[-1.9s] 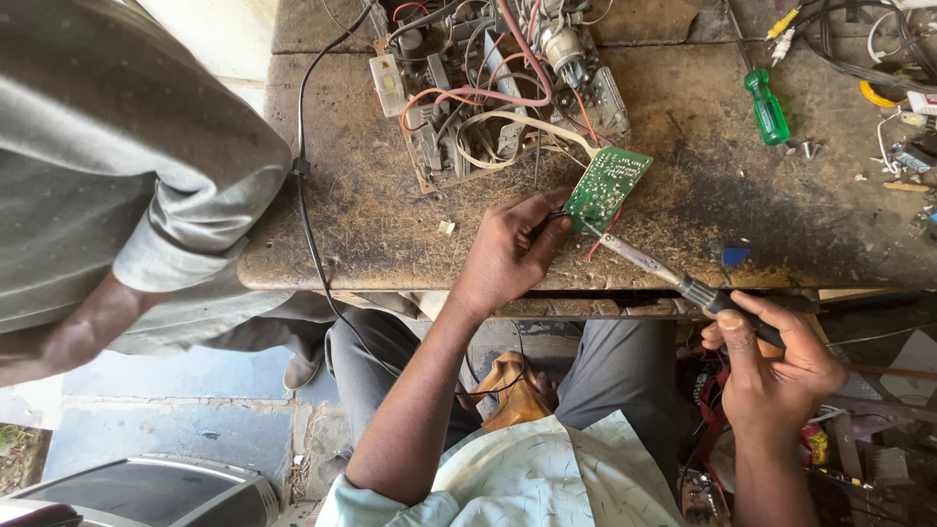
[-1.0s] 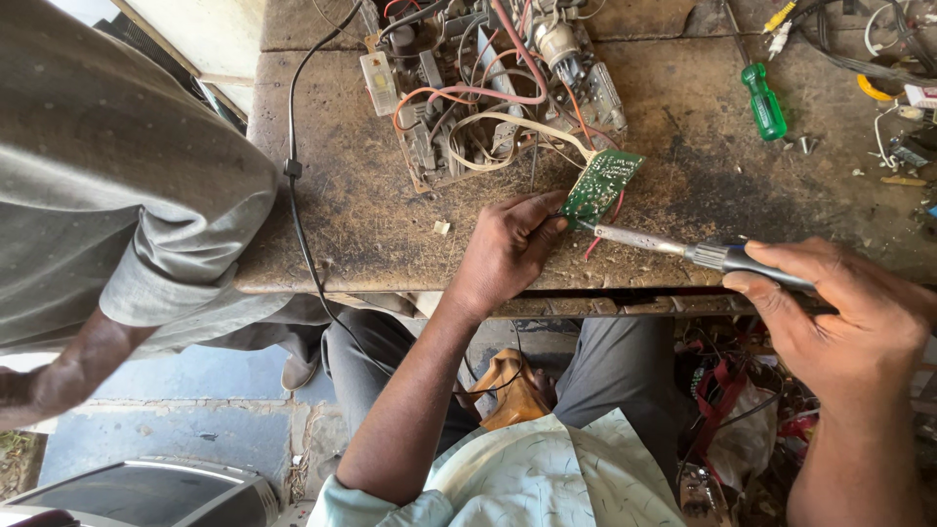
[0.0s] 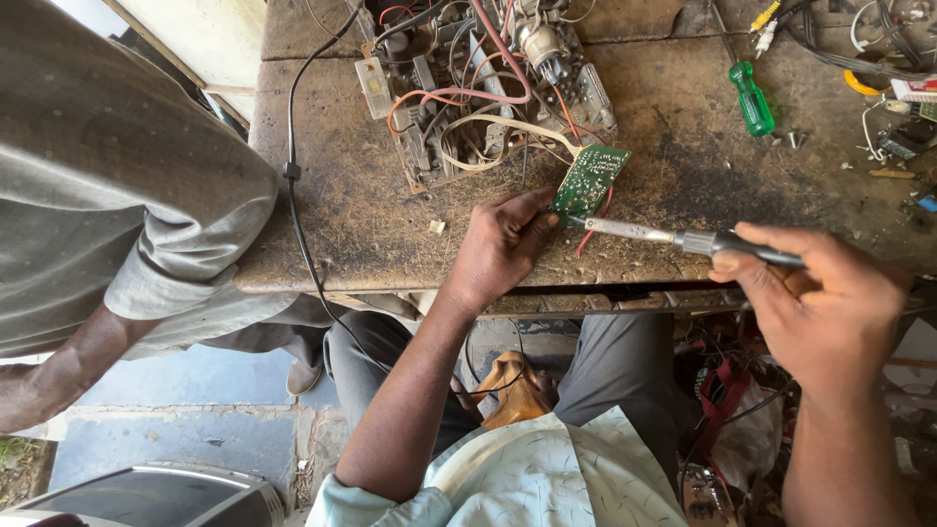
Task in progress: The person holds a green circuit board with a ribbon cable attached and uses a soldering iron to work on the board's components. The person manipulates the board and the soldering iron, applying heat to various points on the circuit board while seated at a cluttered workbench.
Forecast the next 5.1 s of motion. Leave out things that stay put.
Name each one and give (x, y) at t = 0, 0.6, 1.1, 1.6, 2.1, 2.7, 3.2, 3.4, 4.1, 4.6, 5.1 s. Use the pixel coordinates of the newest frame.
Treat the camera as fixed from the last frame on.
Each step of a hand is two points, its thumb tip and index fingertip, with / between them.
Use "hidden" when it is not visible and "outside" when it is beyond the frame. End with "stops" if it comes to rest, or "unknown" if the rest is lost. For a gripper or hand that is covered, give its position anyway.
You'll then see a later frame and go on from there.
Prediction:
green circuit board with ribbon cable: (589, 183) (591, 183) (591, 180) (590, 181) (590, 180) (591, 180) (588, 177) (588, 176) (587, 159) (598, 157) (590, 172)
soldering iron with black handle: (682, 240) (683, 248) (683, 243) (681, 247) (683, 244) (685, 246) (680, 240) (679, 240) (685, 241) (761, 258) (700, 274)
left hand: (556, 218)/(560, 190) (557, 218)/(563, 189) (557, 217)/(560, 184) (556, 216)/(562, 186) (557, 215)/(562, 186) (556, 217)/(561, 189) (555, 214)/(555, 192) (553, 212)/(555, 189) (544, 199)/(545, 178) (555, 199)/(557, 164) (550, 208)/(558, 188)
right hand: (729, 250)/(748, 228) (734, 260)/(745, 246) (734, 251)/(742, 240) (731, 258)/(741, 246) (730, 253)/(737, 243) (731, 257)/(739, 241) (729, 253)/(741, 235) (719, 257)/(741, 237) (736, 261)/(752, 244) (819, 294)/(824, 289) (756, 301)/(756, 295)

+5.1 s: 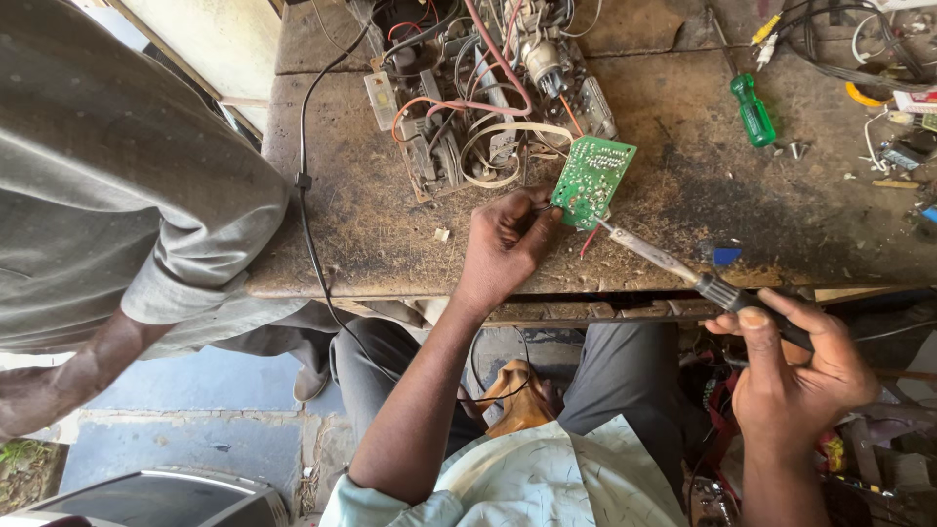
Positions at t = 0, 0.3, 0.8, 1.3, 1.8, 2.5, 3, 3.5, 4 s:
soldering iron with black handle: (700, 281) (686, 279) (685, 272) (689, 249) (692, 230) (693, 219) (688, 226) stops
right hand: (755, 308)/(756, 302) (736, 301)/(739, 296) (732, 294)/(736, 288) (742, 260)/(746, 252) (741, 234)/(752, 227) (749, 222)/(757, 202) (739, 229)/(751, 218) (736, 237)/(741, 222) (734, 243)/(740, 224)

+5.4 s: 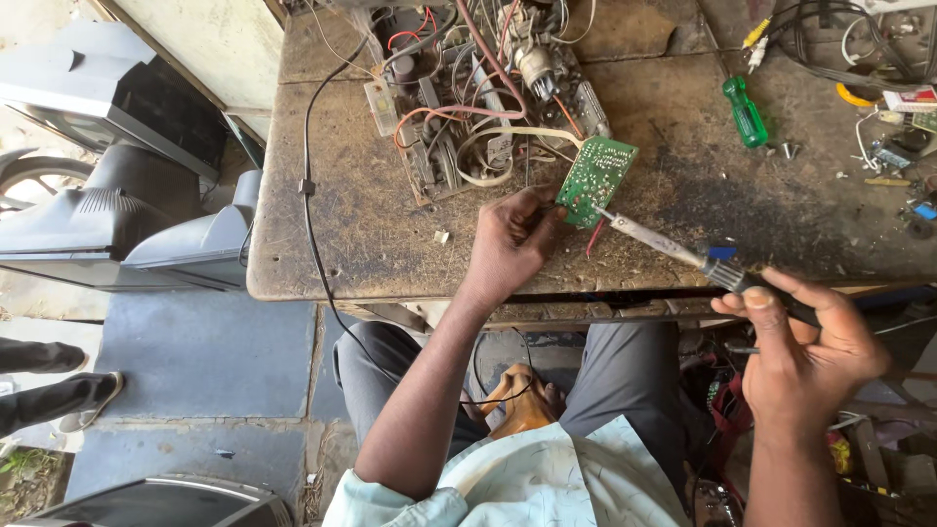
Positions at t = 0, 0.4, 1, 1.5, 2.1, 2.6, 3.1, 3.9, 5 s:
green circuit board with ribbon cable: (594, 181) (597, 181) (594, 183) (594, 185) (598, 171) (601, 163) (603, 176) (600, 176) (602, 165)
soldering iron with black handle: (707, 266) (690, 264) (684, 256) (689, 237) (690, 237) (757, 246) (716, 262) (686, 256) (687, 243)
left hand: (559, 213)/(567, 193) (560, 214)/(566, 195) (563, 217)/(567, 194) (562, 217)/(567, 192) (566, 207)/(572, 183) (560, 206)/(566, 166) (559, 210)/(571, 188) (568, 210)/(575, 187) (566, 208)/(571, 175)
right hand: (757, 288)/(760, 283) (736, 282)/(738, 280) (724, 269)/(729, 263) (733, 246)/(740, 238) (734, 249)/(740, 242) (810, 276)/(814, 273) (765, 285)/(767, 282) (731, 273)/(732, 268) (728, 261)/(738, 251)

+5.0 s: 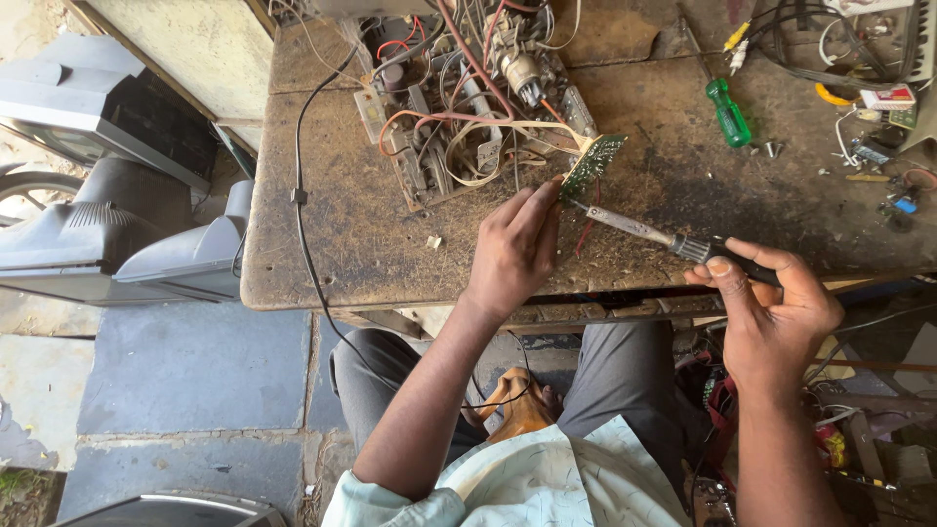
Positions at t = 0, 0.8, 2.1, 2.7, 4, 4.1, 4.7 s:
soldering iron with black handle: (676, 243) (726, 253) (678, 261) (674, 253) (688, 257) (685, 257) (680, 252)
right hand: (717, 260)/(726, 250) (777, 283)/(779, 280) (718, 278)/(722, 270) (712, 269)/(719, 256) (735, 280)/(735, 273) (730, 278)/(729, 273) (722, 269)/(724, 265)

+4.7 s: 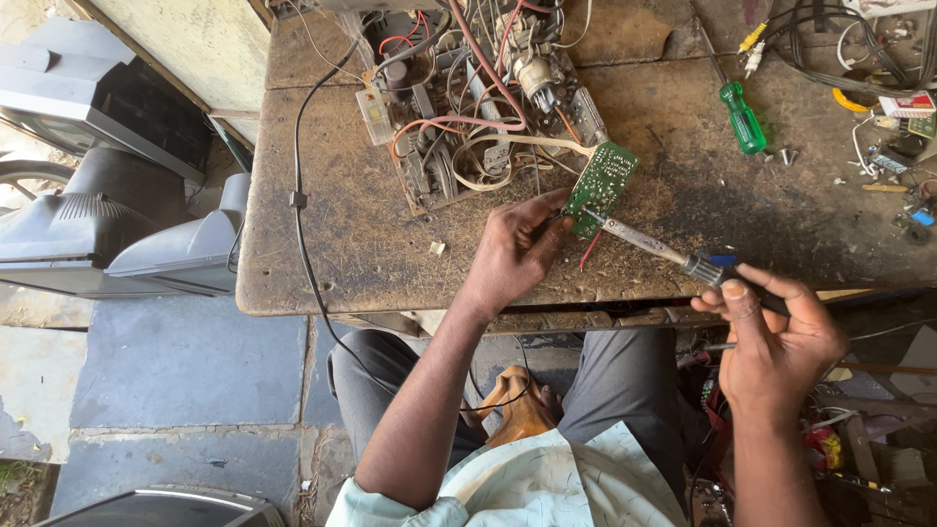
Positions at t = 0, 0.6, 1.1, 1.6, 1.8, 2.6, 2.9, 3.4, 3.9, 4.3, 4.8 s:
green circuit board with ribbon cable: (599, 189) (597, 191) (597, 190) (597, 187) (597, 186) (596, 191) (598, 193) (600, 191) (611, 161) (596, 155) (603, 186)
soldering iron with black handle: (690, 263) (693, 254) (687, 257) (678, 263) (677, 265) (674, 266) (674, 266) (677, 266) (705, 260) (757, 264) (716, 282)
left hand: (567, 222)/(576, 192) (566, 224)/(576, 192) (566, 222)/(574, 187) (564, 221)/(572, 183) (562, 220)/(574, 187) (561, 222)/(571, 189) (564, 223)/(572, 188) (563, 224)/(574, 190) (560, 210)/(568, 180) (549, 204)/(562, 154) (567, 224)/(576, 199)
right hand: (732, 282)/(734, 278) (733, 266)/(734, 261) (730, 273)/(729, 266) (717, 284)/(720, 271) (713, 286)/(718, 274) (706, 286)/(711, 272) (708, 287)/(712, 274) (711, 287)/(716, 274) (745, 281)/(749, 274) (798, 298)/(808, 289) (766, 311)/(767, 306)

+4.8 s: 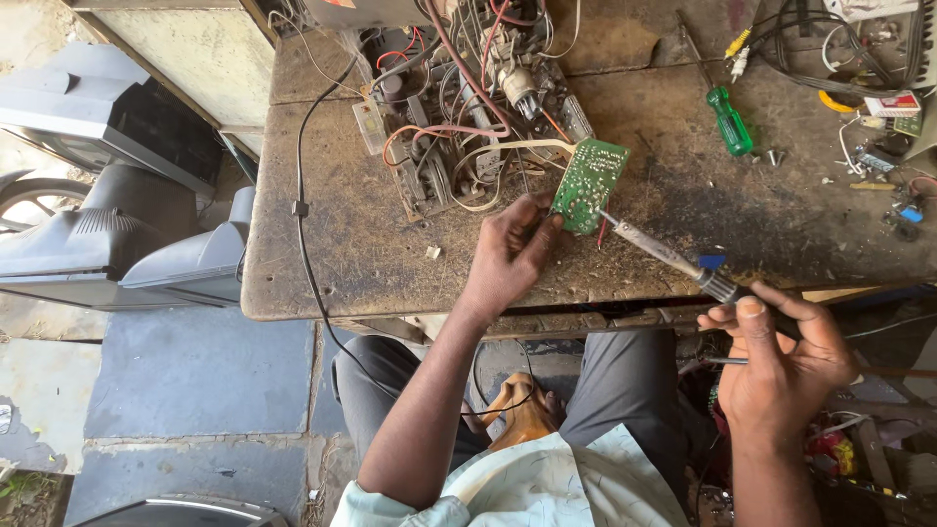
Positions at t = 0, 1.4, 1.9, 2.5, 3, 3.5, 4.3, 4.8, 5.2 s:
green circuit board with ribbon cable: (589, 186) (588, 192) (595, 190) (599, 150) (599, 188) (596, 191) stops
soldering iron with black handle: (701, 277) (671, 265) (674, 264) (728, 258) (716, 278) (686, 273) (665, 278) stops
left hand: (555, 224)/(564, 200) (560, 223)/(568, 190) (559, 227)/(567, 192) (557, 215)/(558, 166) (564, 225)/(571, 200) (564, 227)/(570, 203) (567, 224)/(571, 193) stops
right hand: (751, 303)/(751, 299) (705, 285)/(713, 278) (711, 284)/(717, 274) (767, 299)/(774, 291) (763, 307)/(763, 302) (729, 298)/(729, 294) (699, 302)/(697, 297) (687, 312)/(686, 307) (694, 307)/(701, 299)

